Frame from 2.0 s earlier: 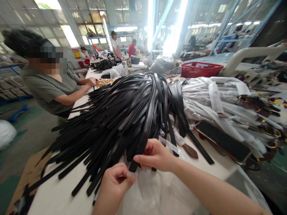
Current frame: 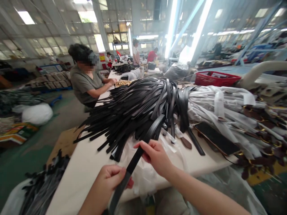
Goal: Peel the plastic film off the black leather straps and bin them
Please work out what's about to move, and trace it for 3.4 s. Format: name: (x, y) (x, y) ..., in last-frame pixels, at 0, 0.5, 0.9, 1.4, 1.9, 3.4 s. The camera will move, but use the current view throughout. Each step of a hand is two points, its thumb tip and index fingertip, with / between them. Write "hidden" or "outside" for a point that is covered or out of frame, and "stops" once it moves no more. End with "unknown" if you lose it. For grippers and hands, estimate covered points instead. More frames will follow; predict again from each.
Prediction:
black leather strap: (140, 152) (135, 158) (140, 167) (139, 164) (127, 168) hidden
clear plastic sleeve: (117, 194) (131, 192) (133, 196) (130, 193) (120, 194) hidden
left hand: (131, 166)/(133, 181) (134, 166)/(136, 178) (119, 169)/(124, 161) (128, 181)/(129, 190) (117, 176)/(118, 184) unknown
right hand: (137, 145)/(133, 155) (131, 162)/(140, 175) (139, 156)/(138, 165) (135, 162)/(132, 171) (126, 155)/(134, 172) unknown

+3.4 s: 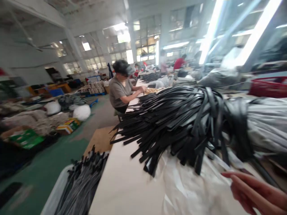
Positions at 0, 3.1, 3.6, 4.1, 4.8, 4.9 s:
clear plastic sleeve: hidden (182, 204) (182, 190) (181, 195) (180, 201) (180, 201)

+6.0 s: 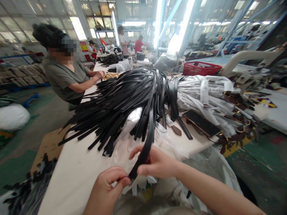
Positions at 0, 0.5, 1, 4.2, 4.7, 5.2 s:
black leather strap: (152, 122) (151, 132) (135, 138) hidden hidden hidden
clear plastic sleeve: (129, 182) (122, 188) (112, 177) hidden hidden hidden
clear plastic sleeve: hidden hidden hidden (131, 177) (128, 162) (123, 145)
left hand: (130, 176)/(128, 189) (125, 169)/(125, 183) (122, 151)/(122, 162) (127, 177)/(134, 175) unknown
right hand: (135, 164)/(133, 162) (134, 146)/(128, 150) (128, 137)/(124, 144) (135, 152)/(128, 140) (134, 148)/(129, 136) (152, 114)/(157, 121)

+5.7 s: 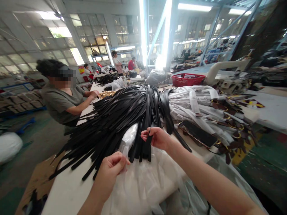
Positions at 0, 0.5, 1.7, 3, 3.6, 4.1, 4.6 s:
black leather strap: (149, 124) (150, 131) (150, 132) (150, 131) (153, 130) (150, 129) (145, 128)
clear plastic sleeve: (125, 167) (127, 171) (127, 174) (130, 166) (124, 169) (126, 172) (130, 176)
left hand: (128, 156)/(127, 167) (132, 164)/(126, 171) (122, 170)/(125, 176) (133, 167)/(131, 176) (130, 168)/(119, 177) (131, 172)/(127, 175) (136, 179)/(131, 181)
right hand: (146, 134)/(149, 134) (126, 169)/(133, 165) (127, 176)/(127, 170) (130, 166)/(130, 162) (140, 136)/(137, 146) (134, 139)/(136, 150) (130, 143)/(134, 155)

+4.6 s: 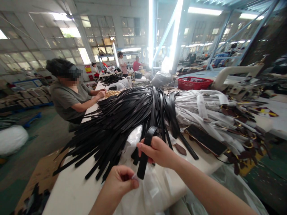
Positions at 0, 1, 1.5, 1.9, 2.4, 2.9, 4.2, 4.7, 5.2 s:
black leather strap: (152, 130) (150, 142) (141, 149) (118, 159) (87, 166) (92, 155) outside outside hidden
clear plastic sleeve: (135, 179) (128, 192) (113, 203) (98, 213) outside outside outside outside hidden
left hand: (143, 183)/(136, 184) (137, 170)/(135, 186) unknown
right hand: (137, 145)/(140, 157) (142, 145)/(135, 154) (130, 160)/(121, 170) (110, 159)/(104, 175) (70, 158)/(72, 171) (45, 165)/(53, 163) outside unknown

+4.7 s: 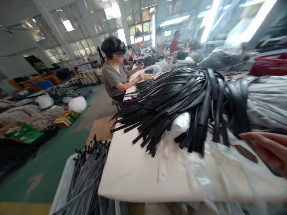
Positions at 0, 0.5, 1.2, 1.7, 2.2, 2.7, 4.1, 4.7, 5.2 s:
clear plastic sleeve: (162, 164) (162, 164) (164, 157) (150, 155) hidden hidden (177, 138) (175, 146) (177, 153)
black leather strap: hidden hidden hidden hidden hidden hidden (245, 104) (258, 99) (237, 106)

